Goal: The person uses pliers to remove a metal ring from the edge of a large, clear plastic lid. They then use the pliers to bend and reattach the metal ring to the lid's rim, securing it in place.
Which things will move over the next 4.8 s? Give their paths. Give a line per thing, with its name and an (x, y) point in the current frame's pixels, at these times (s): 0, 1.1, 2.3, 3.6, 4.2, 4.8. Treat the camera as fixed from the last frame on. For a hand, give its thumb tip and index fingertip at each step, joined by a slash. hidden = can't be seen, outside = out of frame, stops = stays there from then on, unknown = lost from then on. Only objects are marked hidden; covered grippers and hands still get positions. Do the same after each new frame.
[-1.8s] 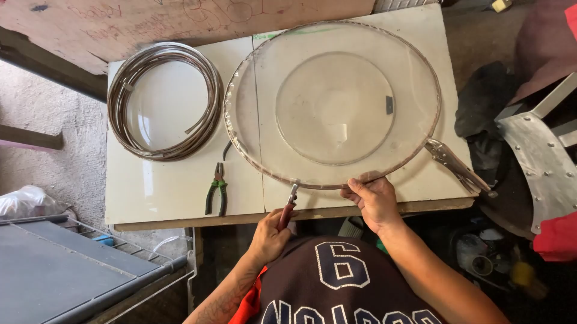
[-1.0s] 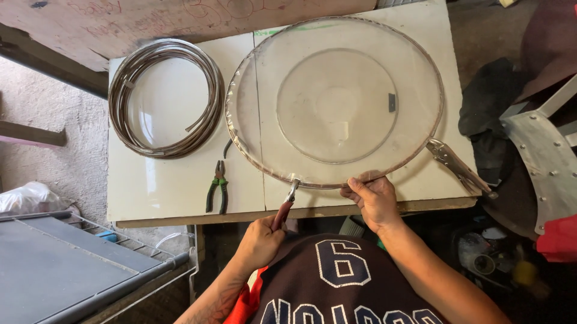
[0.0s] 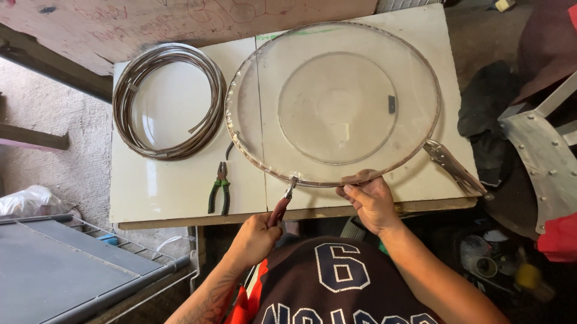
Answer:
red-handled pliers: (282, 206) (285, 216) (305, 218) (311, 217) stops
left hand: (276, 233)/(270, 237) (285, 236)/(280, 244) (307, 240)/(314, 220) (311, 240)/(311, 238) (312, 240)/(311, 238) (315, 242)/(312, 242)
right hand: (347, 188)/(356, 178) (326, 198)/(329, 189) (326, 189)/(334, 193) (322, 186)/(331, 193) (323, 186)/(331, 192) (327, 184)/(337, 187)

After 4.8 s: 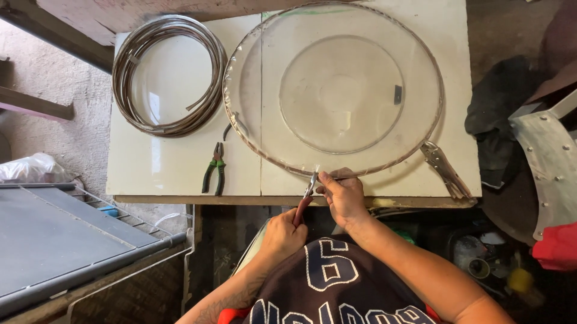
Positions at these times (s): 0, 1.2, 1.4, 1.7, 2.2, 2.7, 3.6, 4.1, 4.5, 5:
red-handled pliers: (304, 202) (289, 193) (288, 194) (285, 196) (285, 197) (284, 196) (281, 196) (281, 198) (286, 195) (287, 196)
left hand: (302, 229)/(299, 229) (284, 216)/(292, 207) (283, 217)/(289, 215) (278, 219)/(277, 226) (280, 223)/(276, 229) (279, 214)/(280, 223) (283, 221)/(282, 227) (287, 219)/(285, 227) (281, 218)/(280, 229) (292, 216)/(286, 228)
right hand: (320, 172)/(331, 176) (333, 168)/(345, 176) (332, 168)/(344, 176) (329, 171)/(340, 176) (330, 173)/(340, 179) (327, 176)/(335, 181) (323, 180)/(331, 186) (311, 205)/(316, 203) (274, 233)/(276, 214) (340, 190)/(344, 184)

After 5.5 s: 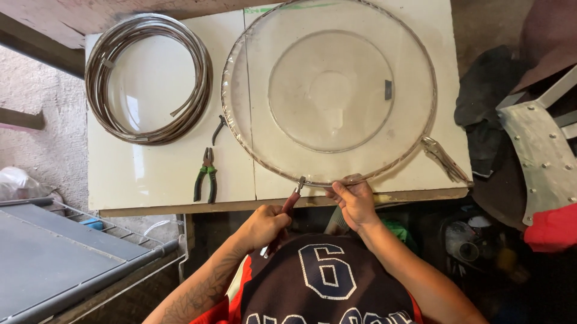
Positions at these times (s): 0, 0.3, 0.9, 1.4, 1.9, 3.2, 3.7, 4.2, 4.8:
red-handled pliers: (291, 201) (290, 203) (304, 206) (307, 206) (307, 205) (311, 204) stops
left hand: (292, 224)/(289, 233) (290, 227)/(286, 231) (302, 231)/(299, 235) (306, 228)/(302, 233) (301, 227)/(300, 226) (309, 226)/(306, 232) (305, 234)/(305, 234) (310, 230)/(307, 227) (312, 231)/(310, 237)
right hand: (334, 183)/(340, 185) (330, 180)/(336, 186) (329, 179)/(334, 185) (325, 177)/(328, 185) (326, 179)/(329, 186) (324, 175)/(329, 184) (321, 175)/(326, 186) (320, 173)/(323, 184) (322, 171)/(324, 181)

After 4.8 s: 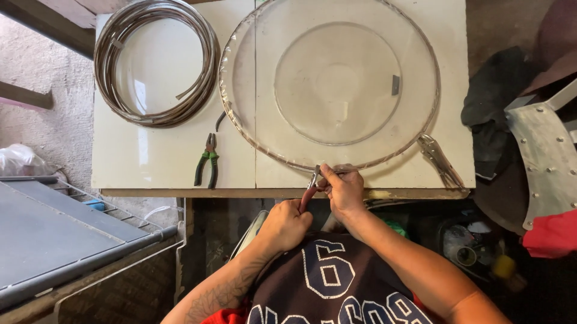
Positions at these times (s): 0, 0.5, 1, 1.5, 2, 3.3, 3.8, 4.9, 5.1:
red-handled pliers: (308, 193) (301, 194) (301, 196) (303, 191) (299, 193) (282, 196) (282, 193) (273, 183) (272, 183)
left hand: (307, 219)/(304, 225) (298, 219)/(299, 222) (297, 227)/(307, 210) (297, 221)/(305, 210) (295, 221)/(292, 221) (276, 226)/(282, 230) (281, 224)/(280, 230) (270, 204)/(270, 208) (270, 198)/(270, 202)
right hand: (322, 162)/(323, 173) (321, 165)/(329, 173) (326, 157)/(333, 166) (319, 157)/(330, 163) (314, 155)/(323, 165) (321, 167)/(331, 172) (323, 168)/(333, 172) (318, 168)/(325, 179) (319, 168)/(325, 178)

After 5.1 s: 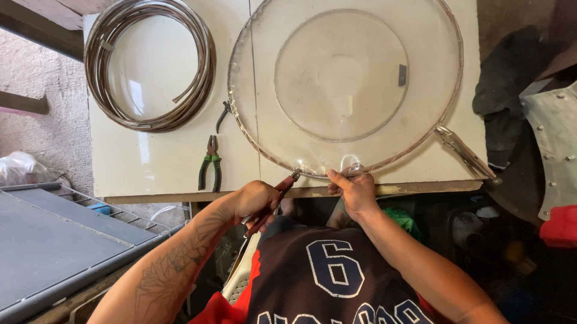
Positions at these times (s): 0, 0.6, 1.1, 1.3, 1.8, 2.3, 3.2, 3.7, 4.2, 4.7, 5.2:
red-handled pliers: (280, 190) (295, 190) (276, 194) (275, 191) (276, 186) (277, 183) (291, 186) (295, 183) (297, 183) (298, 183) (293, 181)
green and black pliers: (211, 161) (211, 161) (211, 161) (211, 161) (211, 161) (211, 161) (211, 161) (208, 163) (271, 175) (274, 173) (270, 175)
left hand: (280, 207)/(280, 210) (296, 210)/(297, 213) (277, 219)/(277, 221) (275, 215)/(283, 209) (277, 206)/(276, 212) (275, 200)/(274, 207) (273, 187)/(271, 174) (220, 174)/(203, 171) (278, 196)/(286, 181) (280, 192)/(285, 182) (267, 198)/(269, 196)
right hand: (327, 169)/(334, 179) (336, 171)/(340, 179) (343, 170)/(350, 181) (344, 170)/(350, 181) (343, 170)/(350, 180) (343, 181)/(348, 185) (259, 227)/(264, 224) (263, 221)/(273, 225) (261, 233)/(274, 229) (261, 234)/(274, 228) (257, 224)/(268, 225)

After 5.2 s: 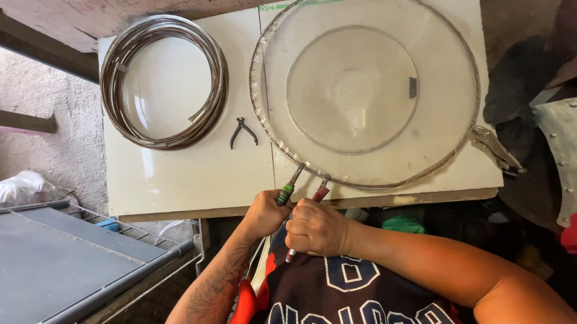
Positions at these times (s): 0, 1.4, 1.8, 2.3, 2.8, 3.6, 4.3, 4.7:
large clear plastic lid with metal rim: (361, 90) (362, 88) (365, 89) (363, 88) (367, 90) (371, 89) (376, 92) (378, 97)
green and black pliers: (288, 188) (297, 192) (298, 190) (300, 190) (307, 190) (300, 192) (273, 177) (278, 177)
left hand: (286, 211)/(288, 209) (304, 210)/(300, 205) (300, 212)/(291, 213) (308, 217)/(298, 212) (309, 219)/(300, 215) (301, 213)/(291, 215) (277, 194)/(268, 190) (306, 198)/(304, 220)

